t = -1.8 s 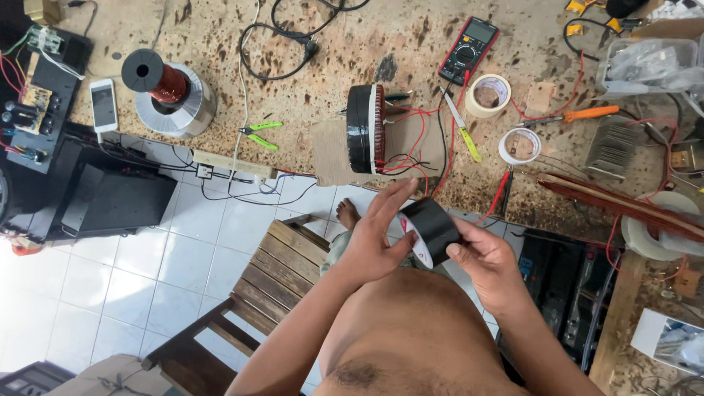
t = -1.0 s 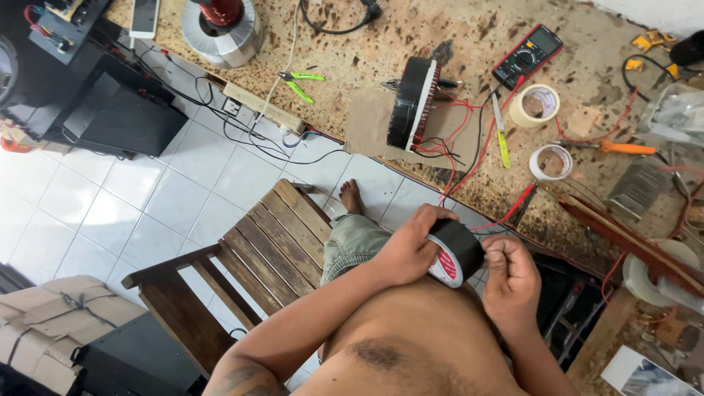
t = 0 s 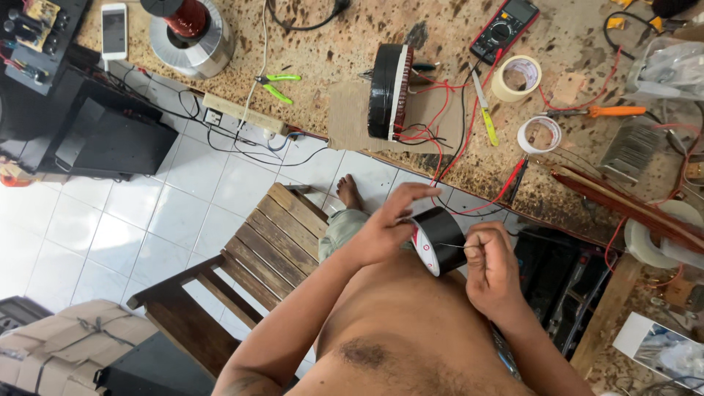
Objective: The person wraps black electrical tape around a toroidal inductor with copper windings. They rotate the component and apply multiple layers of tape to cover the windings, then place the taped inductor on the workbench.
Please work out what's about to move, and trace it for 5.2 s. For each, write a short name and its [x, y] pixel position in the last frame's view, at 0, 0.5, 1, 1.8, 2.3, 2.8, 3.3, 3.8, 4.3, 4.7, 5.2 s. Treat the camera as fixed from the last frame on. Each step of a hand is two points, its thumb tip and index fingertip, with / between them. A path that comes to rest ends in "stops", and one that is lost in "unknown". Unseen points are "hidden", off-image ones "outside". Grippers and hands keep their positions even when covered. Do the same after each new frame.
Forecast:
black tape roll: [438, 241] [433, 219] [398, 163] [402, 191] [395, 145] [380, 128] [383, 130] [384, 128] [386, 129] [384, 125] [385, 130]
left hand: [408, 228]/[438, 191] [436, 227]/[431, 228] [385, 135]/[382, 133] [390, 73]/[386, 76] [416, 37]/[408, 42] [410, 41]/[407, 47] [408, 44]/[405, 48] [408, 41]/[407, 43] [408, 43]/[407, 45] [407, 38]/[406, 38] [407, 46]/[408, 42]
right hand: [476, 241]/[468, 249] [443, 235]/[446, 236] [387, 185]/[407, 186] [396, 201]/[408, 219] [386, 148]/[393, 161] [364, 128]/[371, 145] [371, 131]/[376, 144] [373, 132]/[377, 148] [372, 134]/[376, 150] [361, 129]/[375, 150] [369, 128]/[377, 143]

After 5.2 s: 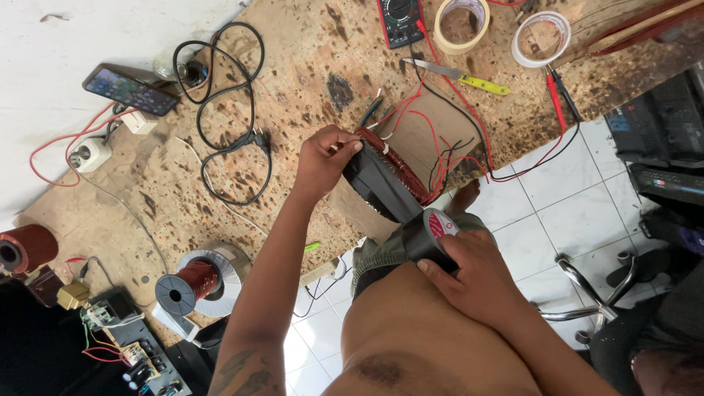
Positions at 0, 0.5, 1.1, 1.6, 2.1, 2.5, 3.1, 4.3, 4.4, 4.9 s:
black tape roll: [431, 239] [433, 242] [433, 239] [433, 239] [435, 232] [434, 239] [343, 176] [415, 269] [420, 266] [420, 253]
toroidal inductor with copper windings: [384, 174] [384, 174] [384, 174] [376, 175] [379, 174] [380, 171] [383, 189] [373, 175] [378, 174] [381, 179]
left hand: [360, 142]/[357, 137] [360, 142]/[358, 138] [343, 140]/[344, 134] [342, 168]/[367, 168] [364, 162]/[364, 175] [360, 172]/[334, 173] [350, 147]/[365, 151] [340, 171]/[344, 165] [348, 163]/[350, 158] [354, 150]/[355, 153]
right hand: [424, 262]/[439, 258] [424, 261]/[440, 258] [431, 257]/[446, 260] [435, 254]/[449, 258] [426, 249]/[446, 248] [427, 263]/[450, 264] [327, 168]/[366, 191] [415, 298]/[423, 281] [420, 291]/[424, 276] [420, 275]/[427, 260]

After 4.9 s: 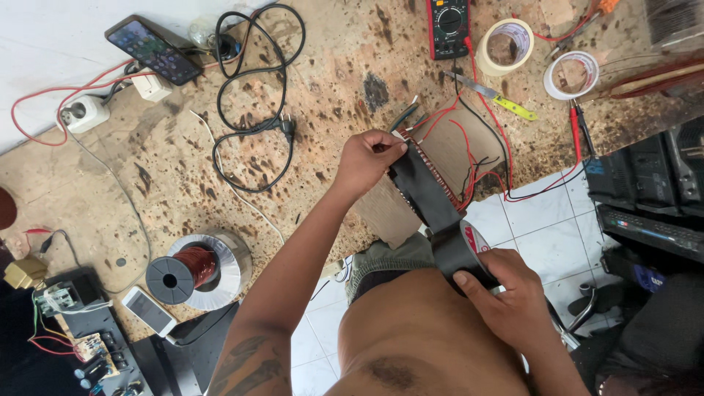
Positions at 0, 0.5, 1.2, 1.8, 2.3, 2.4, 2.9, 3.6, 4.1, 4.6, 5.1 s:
black tape roll: [463, 254] [470, 253] [473, 251] [472, 251] [469, 248] [468, 246] [469, 239] [475, 240] [471, 234] [485, 256] [489, 265]
toroidal inductor with copper windings: [422, 180] [422, 180] [422, 180] [422, 180] [422, 180] [422, 180] [418, 173] [418, 170] [425, 169] [433, 200] [433, 205]
left hand: [404, 145]/[403, 149] [408, 145]/[409, 147] [408, 145]/[406, 145] [407, 146]/[405, 142] [390, 129]/[372, 119] [373, 145]/[352, 154] [402, 162]/[407, 168] [393, 167]/[402, 164] [401, 163]/[422, 153] [395, 172]/[430, 173] [400, 165]/[429, 174]
right hand: [462, 276]/[468, 262] [472, 271]/[480, 255] [479, 266]/[481, 255] [479, 267]/[479, 255] [473, 264]/[475, 247] [474, 263]/[475, 250] [465, 253]/[486, 257] [469, 249]/[492, 261] [466, 238]/[485, 253] [475, 261]/[497, 272] [479, 277]/[499, 282]

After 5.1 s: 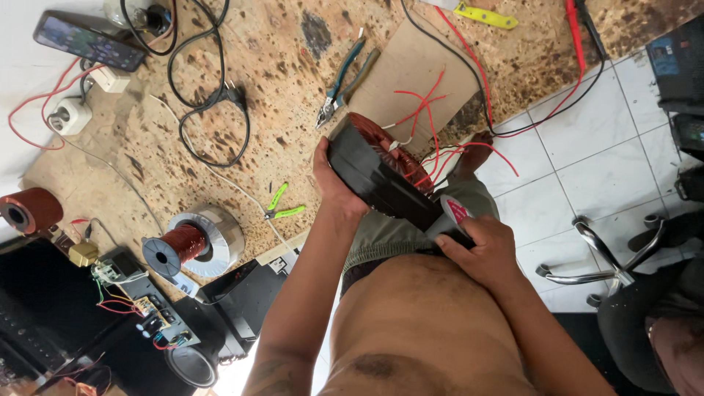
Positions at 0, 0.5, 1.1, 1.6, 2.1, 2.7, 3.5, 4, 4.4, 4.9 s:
black tape roll: [451, 223] [441, 223] [439, 227] [461, 249] [462, 233] [427, 195] [437, 216] [451, 236] [460, 235] [438, 207]
toroidal inductor with copper windings: [376, 165] [360, 160] [363, 171] [361, 177] [362, 163] [346, 150] [364, 158] [369, 177] [369, 168] [352, 141]
left hand: [330, 125]/[373, 129] [316, 125]/[360, 126] [321, 156]/[352, 141] [320, 160]/[351, 147] [318, 154]/[343, 134] [300, 124]/[330, 118] [341, 149]/[364, 147] [330, 148]/[357, 145] [322, 139]/[348, 137] [302, 106]/[324, 109]
right hand: [438, 238]/[464, 241] [433, 233]/[448, 231] [428, 240]/[445, 235] [448, 244]/[467, 259] [454, 227]/[465, 241] [420, 189]/[432, 200] [421, 209]/[434, 214] [435, 235]/[459, 243] [453, 231]/[456, 237] [431, 199]/[438, 208]

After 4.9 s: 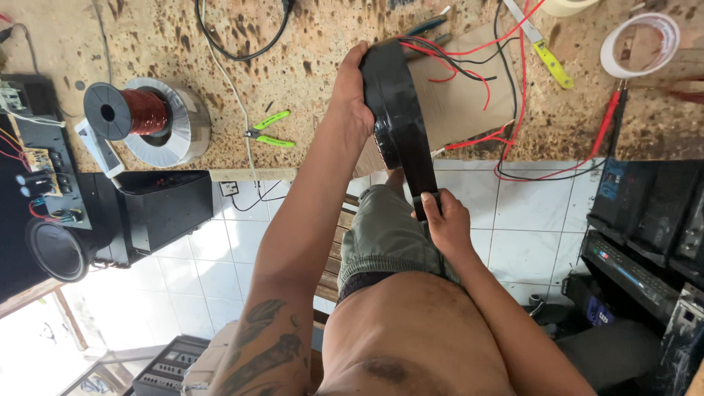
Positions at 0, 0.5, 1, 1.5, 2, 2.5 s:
black tape roll: [427, 205] [415, 179] [434, 230] [434, 232] [424, 201] [409, 180]
toroidal inductor with copper windings: [393, 102] [389, 94] [401, 146] [400, 130] [398, 105] [388, 101]
left hand: [366, 40]/[383, 56] [389, 111]/[389, 109] [394, 115]/[404, 141] [379, 83]/[396, 94] [370, 42]/[391, 55] [355, 64]/[373, 73]
right hand: [426, 195]/[423, 206] [418, 166]/[418, 185] [420, 218]/[431, 237] [430, 226]/[428, 238] [421, 191]/[415, 200] [406, 158]/[407, 183]

